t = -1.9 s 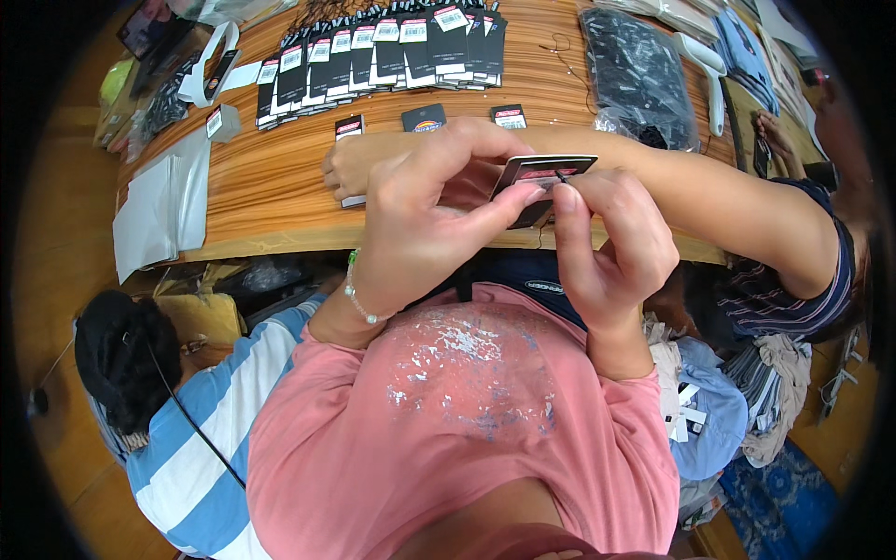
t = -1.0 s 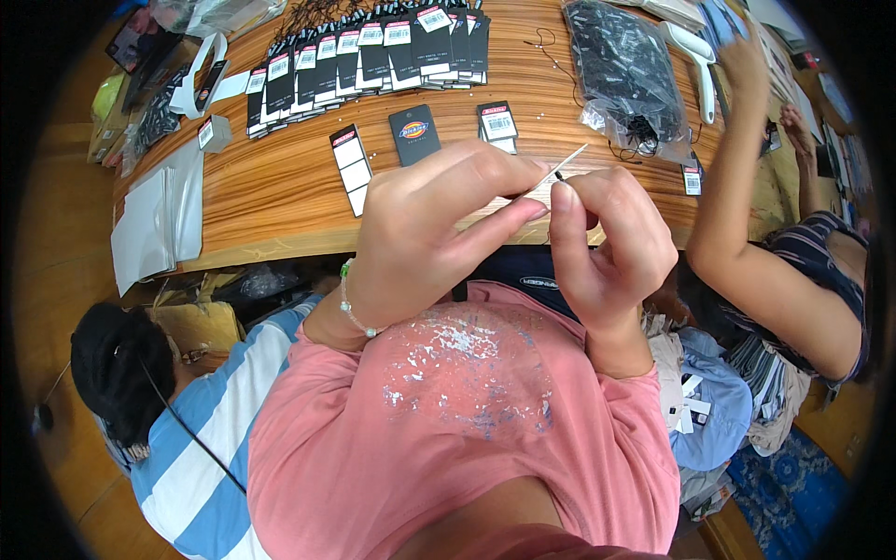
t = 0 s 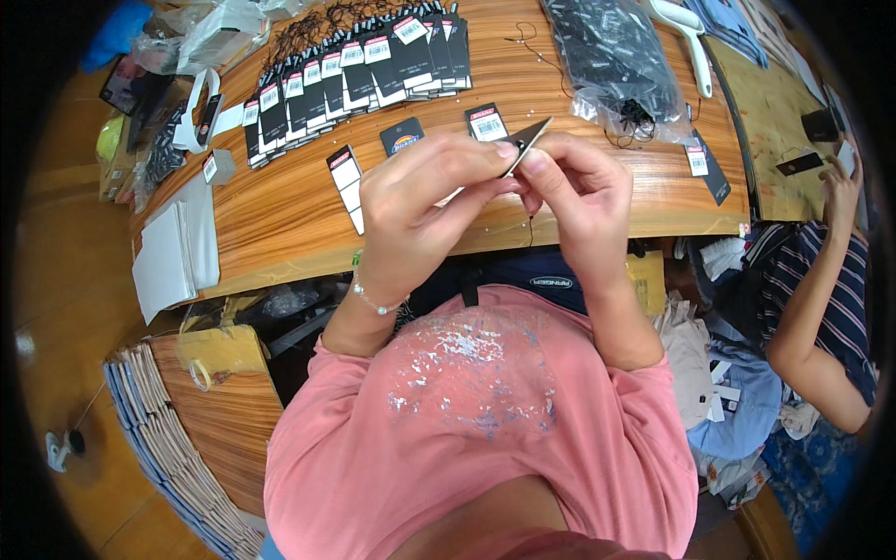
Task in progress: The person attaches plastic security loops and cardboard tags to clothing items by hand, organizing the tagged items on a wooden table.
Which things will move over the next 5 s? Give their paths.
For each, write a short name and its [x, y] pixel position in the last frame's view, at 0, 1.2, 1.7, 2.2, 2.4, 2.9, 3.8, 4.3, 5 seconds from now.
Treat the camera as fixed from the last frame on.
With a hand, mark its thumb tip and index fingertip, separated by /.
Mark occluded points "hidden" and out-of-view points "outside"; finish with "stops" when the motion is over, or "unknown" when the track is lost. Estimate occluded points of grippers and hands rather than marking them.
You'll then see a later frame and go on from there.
black hang tag with barcode label: [524, 146] [526, 186] [514, 220] [497, 225] [520, 238] [491, 216] [547, 225] [548, 215] [548, 180]
black string loop with plastic seal: [529, 210] [511, 208] [573, 188] [574, 188] [567, 196] [523, 177] [548, 153] [543, 142] [589, 127]
narrow white-panel tag: [347, 186] [347, 186] [347, 186] [347, 186] [341, 190] [466, 154] [552, 154] [555, 149] [480, 124]
left hand: [505, 184]/[503, 162] [495, 197]/[511, 183] [467, 212]/[459, 145] [349, 175]/[331, 150] [340, 171]/[325, 151] [465, 165]/[458, 144] [520, 174]/[531, 155] [522, 171]/[534, 150] [512, 170]/[534, 154]
right hand: [526, 159]/[514, 169] [539, 169]/[532, 167] [615, 154]/[607, 129] [597, 183]/[609, 135] [581, 184]/[590, 141] [531, 174]/[548, 147] [547, 164]/[569, 130] [551, 152]/[545, 123] [646, 102]/[636, 97]

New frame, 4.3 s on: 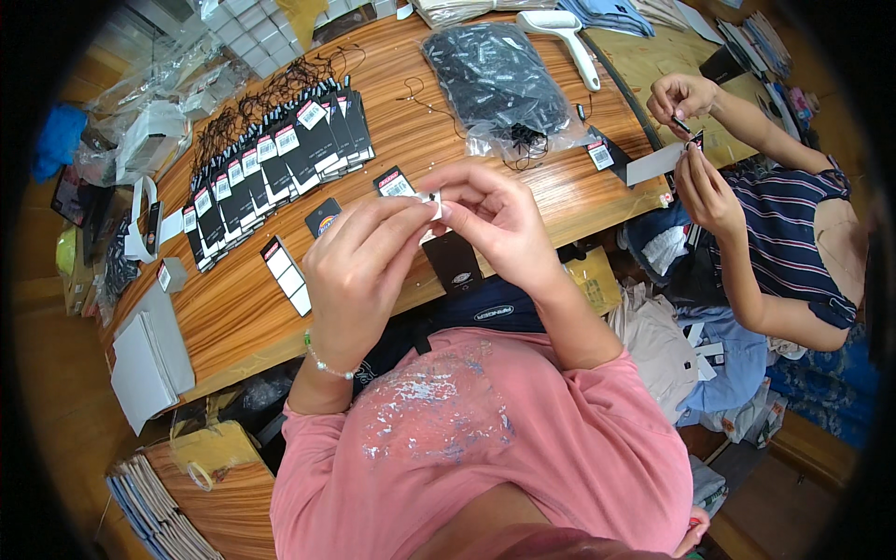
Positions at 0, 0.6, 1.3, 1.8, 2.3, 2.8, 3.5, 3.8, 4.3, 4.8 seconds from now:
black hang tag with barcode label: [454, 262] [448, 229] [427, 241] [452, 264] [477, 287] [500, 309] [457, 307] [462, 282] [463, 215] [424, 189]
black string loop with plastic seal: [433, 199] [470, 172] [456, 193] [458, 196] hidden hidden [443, 221] [442, 207] [474, 150] [466, 166]
narrow white-panel tag: [435, 207] [371, 204] [424, 201] hidden hidden hidden [420, 257] [411, 210] [440, 216] hidden
left hand: [420, 231]/[424, 210] [413, 232]/[427, 212] [415, 214]/[417, 206] [438, 213]/[432, 200] [467, 255]/[430, 188] [413, 249]/[405, 209] [450, 258]/[436, 231] [454, 231]/[440, 214] [457, 237]/[444, 193] [476, 216]/[417, 165]
right hand: [441, 206]/[431, 181] [518, 127]/[508, 126] [511, 168]/[493, 164] [488, 172]/[472, 173] [461, 209]/[445, 203] [496, 286]/[479, 281] [498, 212]/[487, 193] [479, 161]/[477, 146] [529, 122]/[515, 106] [510, 144]/[495, 119]

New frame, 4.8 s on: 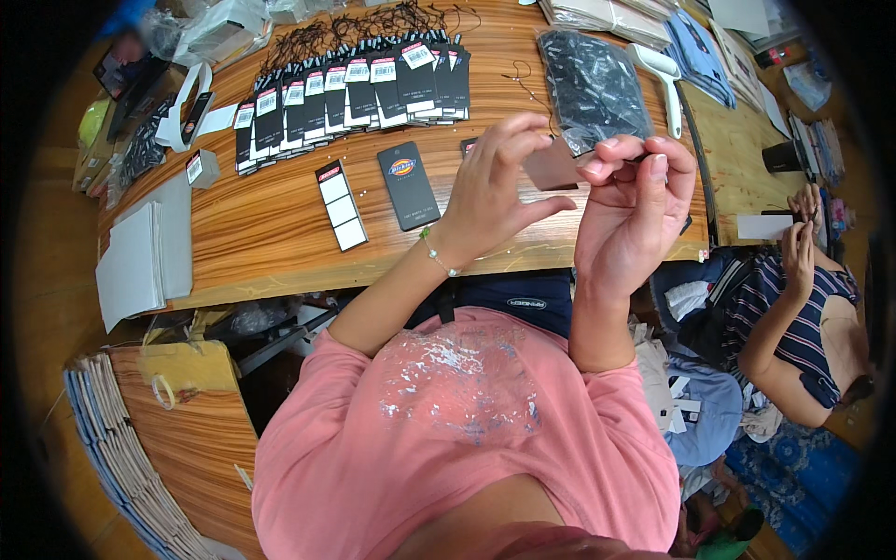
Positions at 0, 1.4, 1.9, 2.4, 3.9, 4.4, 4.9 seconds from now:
black hang tag with barcode label: [552, 165] [535, 170] [507, 175] [526, 147] [507, 182] [497, 197] [505, 233]
black string loop with plastic seal: [613, 162] [534, 151] [503, 139] [502, 131] [516, 131] [508, 155] [512, 173]
narrow white-panel tag: hidden [545, 172] [516, 163] [542, 150] [514, 188] [507, 199] [527, 228]
left hand: [569, 208]/[548, 141] [523, 162]/[522, 145] [500, 143]/[508, 126] [497, 134]/[498, 111] [509, 131]/[514, 113] [500, 158]/[506, 139] [514, 184]/[518, 162]
right hand: [658, 162]/[653, 137] [705, 156]/[697, 136] [608, 127]/[595, 115] [600, 117]/[590, 109] [546, 141]/[557, 125] [539, 166]/[546, 149] [531, 191]/[532, 177]

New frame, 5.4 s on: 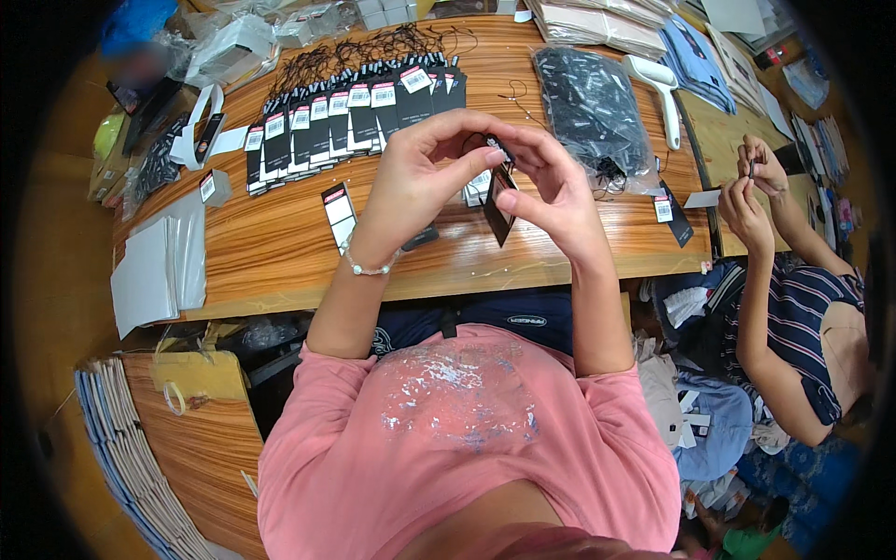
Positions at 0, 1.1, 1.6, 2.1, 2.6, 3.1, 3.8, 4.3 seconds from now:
black hang tag with barcode label: [500, 204] [474, 222] [487, 242] [380, 173] [387, 102] [401, 101] stops
black string loop with plastic seal: [498, 148] [429, 133] [433, 161] [321, 90] [374, 32] hidden hidden hidden
left hand: [497, 156]/[503, 132] [426, 139]/[430, 114] [426, 167]/[430, 144] [316, 90]/[321, 76] [363, 15]/[369, 12] [350, 34]/[343, 11] [228, 250]/[212, 243] [229, 250]/[219, 246]
right hand: [500, 189]/[499, 137] [446, 205]/[433, 187] [464, 216]/[447, 199] [371, 150]/[363, 122] [390, 83]/[391, 69] [418, 82]/[421, 53] [500, 228]/[497, 178] [546, 339]/[518, 301]

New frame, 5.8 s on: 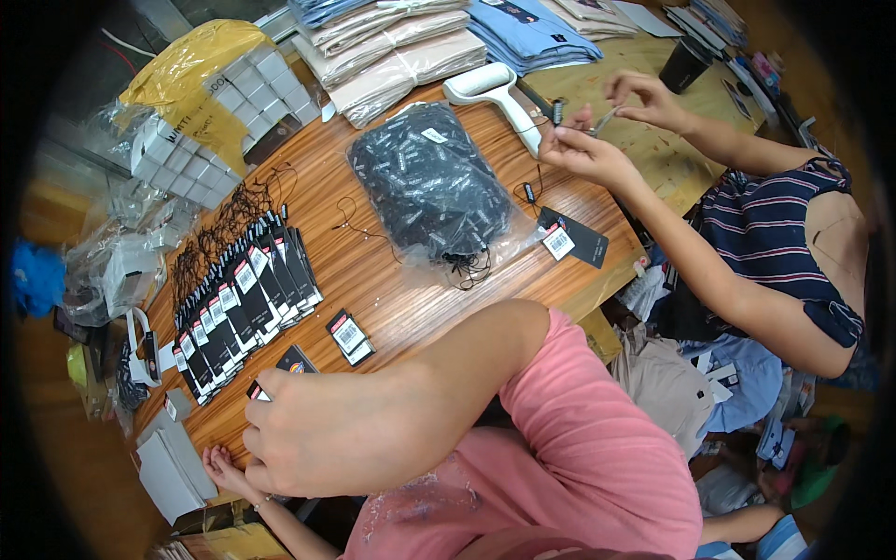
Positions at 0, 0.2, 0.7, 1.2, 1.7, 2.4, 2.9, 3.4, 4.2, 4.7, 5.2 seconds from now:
strung set of black and white tags: hidden hidden hidden hidden hidden [642, 125] [642, 125] [332, 268] [288, 342] [307, 350] [318, 356]
left hand: [216, 455]/[207, 451] [218, 454]/[207, 450] [212, 455]/[206, 448] [212, 453]/[209, 447] [212, 456]/[211, 450] [211, 451]/[210, 447] [208, 466]/[201, 464] [257, 472]/[213, 483] [296, 374]/[278, 341] [311, 348]/[299, 331] [315, 355]/[308, 339]
right hand: [309, 481]/[296, 461] [308, 476]/[296, 459] [294, 475]/[277, 444] [272, 438]/[258, 405] [284, 413]/[270, 384] [330, 541]/[346, 485] [387, 374]/[440, 322] [311, 204]/[297, 200] [252, 281]/[237, 277] [255, 293]/[242, 292] [252, 262]/[234, 270]

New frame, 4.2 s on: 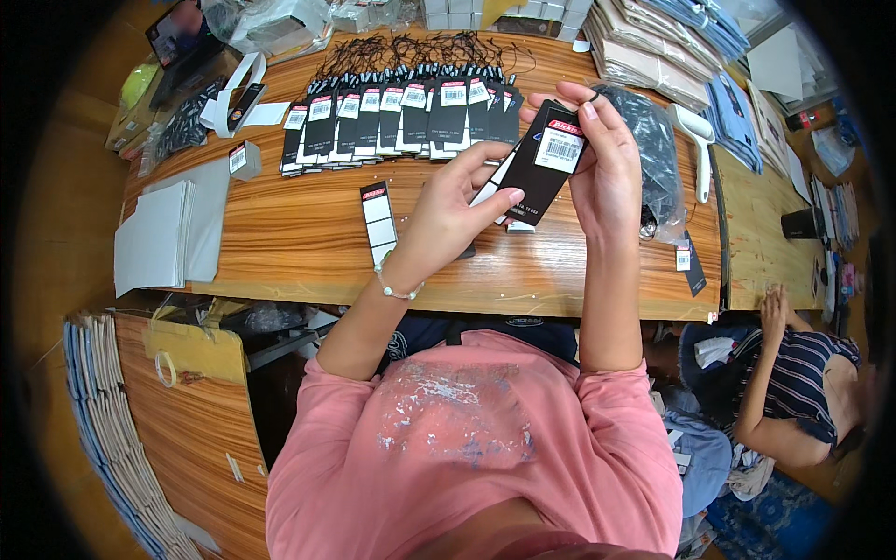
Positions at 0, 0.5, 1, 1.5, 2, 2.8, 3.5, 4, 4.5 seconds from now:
strung set of black and white tags: [542, 164] [535, 183] [528, 196] [528, 208] [505, 213] [496, 116] [492, 127] [495, 120] [495, 120]
left hand: [521, 192]/[517, 157] [541, 184]/[531, 165] [529, 193]/[526, 177] [527, 187]/[529, 177] [506, 180]/[527, 168] [499, 101]/[498, 78] [492, 104]/[490, 88] [408, 216]/[394, 183] [442, 219]/[435, 175]
right hand: [588, 102]/[559, 86] [578, 111]/[543, 98] [591, 93]/[548, 79] [582, 89]/[538, 78] [584, 85]/[541, 72] [515, 28]/[498, 31] [481, 31]/[477, 39] [525, 120]/[521, 111] [523, 207]/[528, 183]

